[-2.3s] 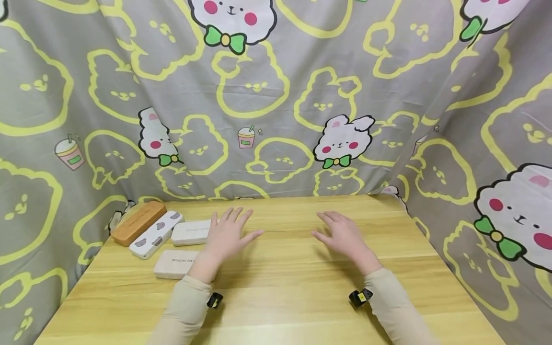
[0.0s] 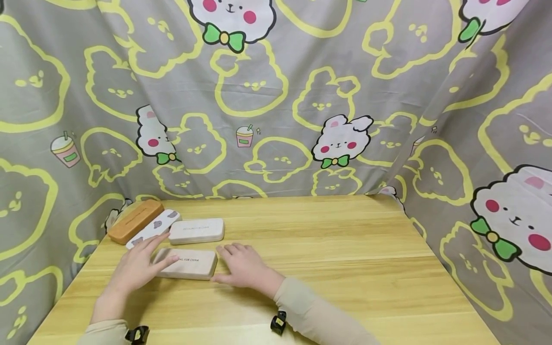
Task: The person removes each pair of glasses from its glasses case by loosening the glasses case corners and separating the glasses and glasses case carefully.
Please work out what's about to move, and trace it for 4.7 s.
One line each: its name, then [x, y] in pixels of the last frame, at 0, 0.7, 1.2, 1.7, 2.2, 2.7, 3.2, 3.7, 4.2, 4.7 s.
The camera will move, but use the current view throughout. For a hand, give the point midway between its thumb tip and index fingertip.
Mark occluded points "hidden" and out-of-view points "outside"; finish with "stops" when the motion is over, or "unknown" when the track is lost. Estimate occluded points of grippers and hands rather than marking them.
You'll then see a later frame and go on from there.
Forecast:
pale pink glasses case: [185, 264] [187, 263] [191, 262] [189, 263] [189, 262] [195, 256] [207, 252] [226, 252] [243, 251] [262, 249]
left hand: [171, 245] [172, 262] [169, 264] [169, 265] [170, 265] [178, 259] [190, 255] [207, 254] [226, 251] [246, 248]

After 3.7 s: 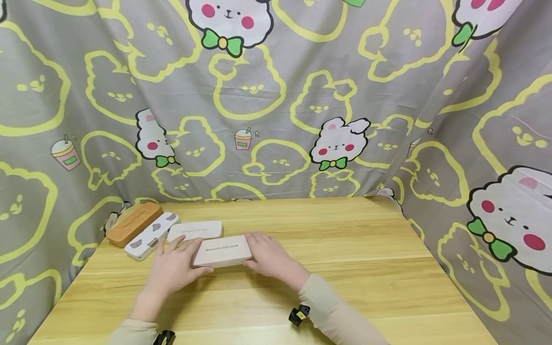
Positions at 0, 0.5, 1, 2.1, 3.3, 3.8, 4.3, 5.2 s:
pale pink glasses case: [223, 251] [240, 249] [262, 246] [301, 239] [346, 239] [364, 239] [373, 239] [376, 242]
left hand: [205, 256] [224, 253] [244, 249] [284, 242] [328, 242] [346, 243] [356, 244] [360, 245]
right hand: [244, 249] [261, 248] [281, 247] [321, 241] [365, 240] [383, 240] [391, 241] [393, 243]

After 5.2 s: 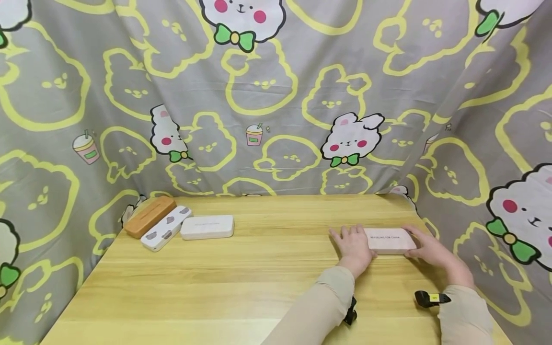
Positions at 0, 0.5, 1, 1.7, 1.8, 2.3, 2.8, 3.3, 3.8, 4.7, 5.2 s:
right hand: [406, 243] [405, 243] [405, 242] [401, 241] [400, 241] [400, 241] [401, 240] [401, 238] [403, 229] [404, 219] [403, 221]

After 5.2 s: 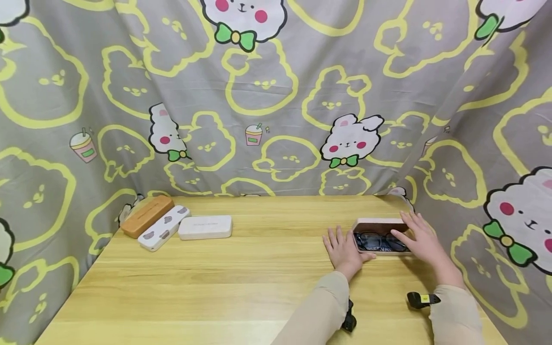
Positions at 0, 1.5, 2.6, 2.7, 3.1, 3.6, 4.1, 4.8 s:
right hand: [401, 222] [387, 235] [386, 240] [386, 240] [387, 240] [388, 239] stops

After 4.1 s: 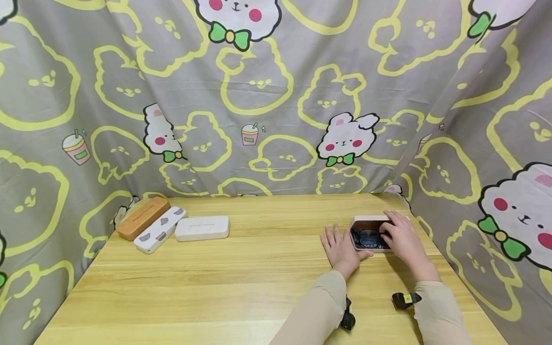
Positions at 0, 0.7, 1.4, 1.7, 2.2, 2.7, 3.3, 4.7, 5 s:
black-framed glasses: [378, 238] [380, 237] [381, 238] [383, 239] [386, 242] [390, 248] [391, 258] [390, 264] [390, 264]
right hand: [385, 237] [387, 235] [389, 234] [391, 235] [394, 240] [396, 246] [396, 256] [393, 262] [393, 260]

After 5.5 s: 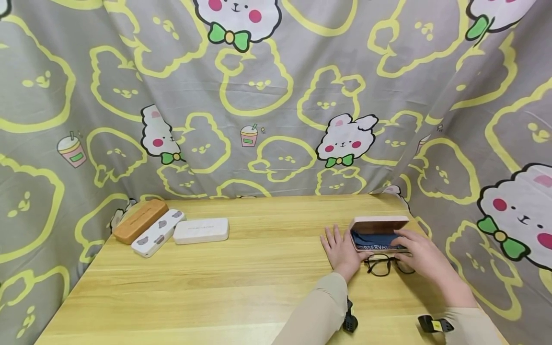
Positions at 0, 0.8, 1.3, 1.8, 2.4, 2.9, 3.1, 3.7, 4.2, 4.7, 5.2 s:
right hand: [396, 253] [392, 230] [388, 216] [385, 213] [382, 214] [382, 215] [382, 218] [383, 222] [384, 223] [385, 227] [385, 228]

